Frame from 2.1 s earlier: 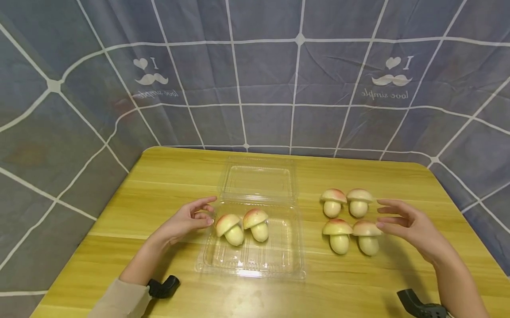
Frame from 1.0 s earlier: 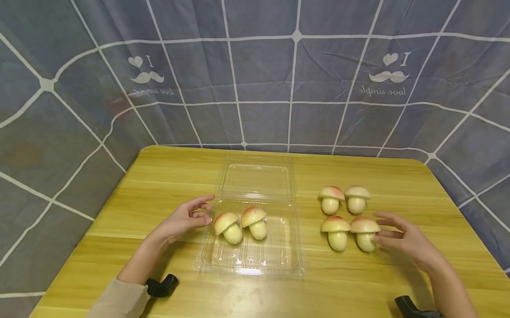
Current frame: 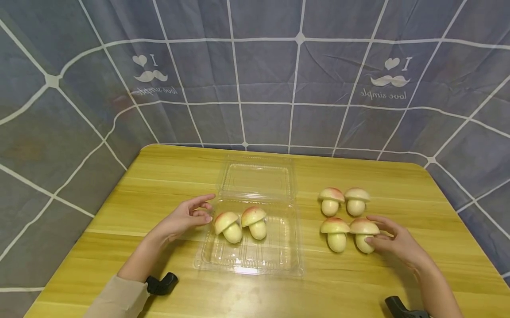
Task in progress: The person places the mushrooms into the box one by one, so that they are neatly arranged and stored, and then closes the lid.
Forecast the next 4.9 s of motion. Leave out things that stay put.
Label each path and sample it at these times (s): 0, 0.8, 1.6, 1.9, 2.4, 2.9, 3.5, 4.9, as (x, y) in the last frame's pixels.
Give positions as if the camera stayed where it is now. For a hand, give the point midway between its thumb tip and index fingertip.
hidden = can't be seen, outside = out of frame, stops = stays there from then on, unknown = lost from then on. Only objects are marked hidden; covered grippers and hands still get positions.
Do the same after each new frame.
toy mushroom with pale pink cap: (364, 234) (371, 232) (376, 228) (375, 226) (370, 223) (362, 218) (343, 210) (298, 211)
right hand: (366, 227) (372, 226) (380, 223) (379, 222) (373, 218) (365, 213) (346, 205) (297, 205)

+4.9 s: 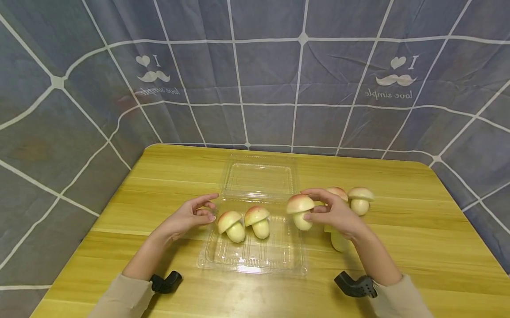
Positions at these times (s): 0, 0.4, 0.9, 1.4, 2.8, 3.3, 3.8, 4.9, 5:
toy mushroom with pale pink cap: (301, 211) (297, 212) (292, 212) (289, 212) (280, 216) (279, 218) (278, 221) stops
right hand: (300, 206) (295, 207) (291, 207) (287, 207) (275, 214) (275, 215) (277, 218) (272, 203) (269, 201)

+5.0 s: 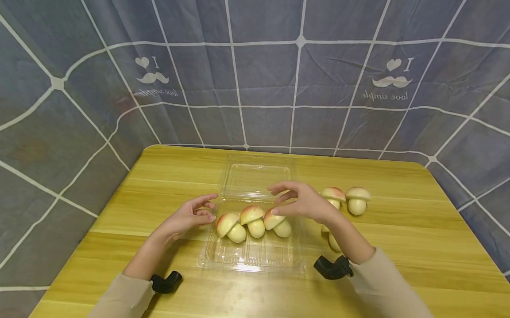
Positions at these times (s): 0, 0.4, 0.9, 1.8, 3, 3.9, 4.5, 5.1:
right hand: (268, 201) (248, 200) (227, 208) (218, 224) (220, 221) (225, 208) (268, 189) (303, 191)

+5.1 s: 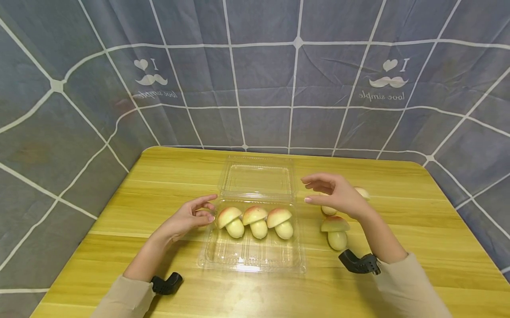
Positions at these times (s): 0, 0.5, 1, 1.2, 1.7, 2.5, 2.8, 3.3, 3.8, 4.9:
toy mushroom with red-tipped yellow cap: (336, 233) (336, 233) (336, 233) (336, 233) (336, 233) (335, 233) (334, 233) (332, 233) (328, 231) (324, 229)
right hand: (302, 191) (325, 200) (341, 212) (342, 216) (344, 225) (339, 227) (336, 227) (332, 226) (328, 226) (324, 223)

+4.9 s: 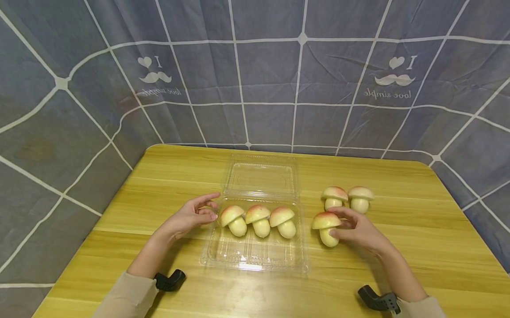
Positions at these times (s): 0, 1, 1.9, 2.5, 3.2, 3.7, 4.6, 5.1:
toy mushroom with red-tipped yellow cap: (328, 228) (324, 219) (287, 216) (269, 223) (244, 237) (236, 242) (229, 243) (229, 245)
right hand: (327, 222) (323, 212) (288, 209) (267, 216) (240, 229) (230, 236) (224, 240) (227, 241)

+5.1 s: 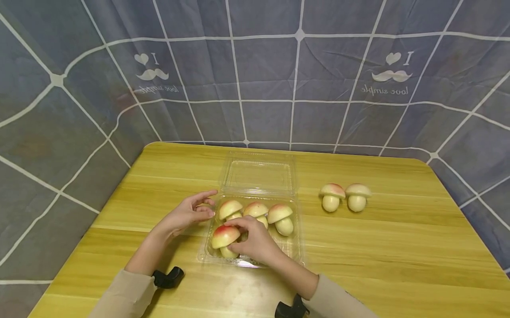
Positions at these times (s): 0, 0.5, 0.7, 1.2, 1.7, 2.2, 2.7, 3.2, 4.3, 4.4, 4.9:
right hand: (224, 238) (225, 238) (226, 237) (233, 229) (257, 212) (289, 206) (318, 203) (343, 205) (370, 199) (371, 198) (367, 196)

